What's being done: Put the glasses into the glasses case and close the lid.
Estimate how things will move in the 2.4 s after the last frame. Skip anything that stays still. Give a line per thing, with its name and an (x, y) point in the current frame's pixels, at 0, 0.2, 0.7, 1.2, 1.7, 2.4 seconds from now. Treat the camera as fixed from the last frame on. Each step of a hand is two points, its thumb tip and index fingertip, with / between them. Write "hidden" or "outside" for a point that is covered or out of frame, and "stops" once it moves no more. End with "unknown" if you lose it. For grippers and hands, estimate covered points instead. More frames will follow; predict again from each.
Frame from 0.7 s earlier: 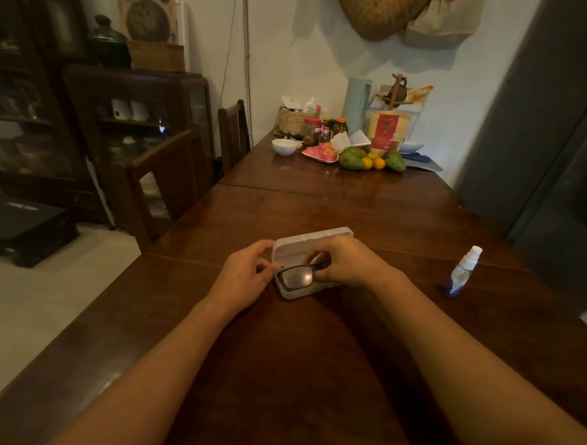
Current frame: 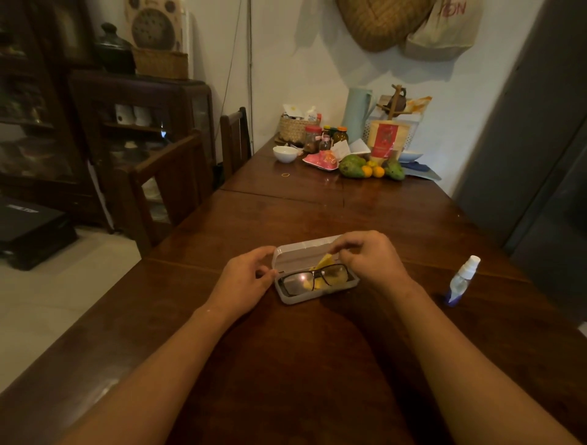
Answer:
translucent plastic glasses case: (315, 273) (317, 273) (321, 280) (321, 276) (320, 267) (323, 252)
left hand: (277, 271)/(282, 246) (274, 268)/(278, 242) (288, 267)/(293, 257) (297, 273)/(295, 253) (300, 265)/(298, 243) (296, 249)/(298, 235)
right hand: (339, 252)/(328, 253) (357, 222)/(356, 219) (335, 257)/(334, 256) (341, 259)/(340, 254) (347, 260)/(342, 248) (344, 255)/(343, 246)

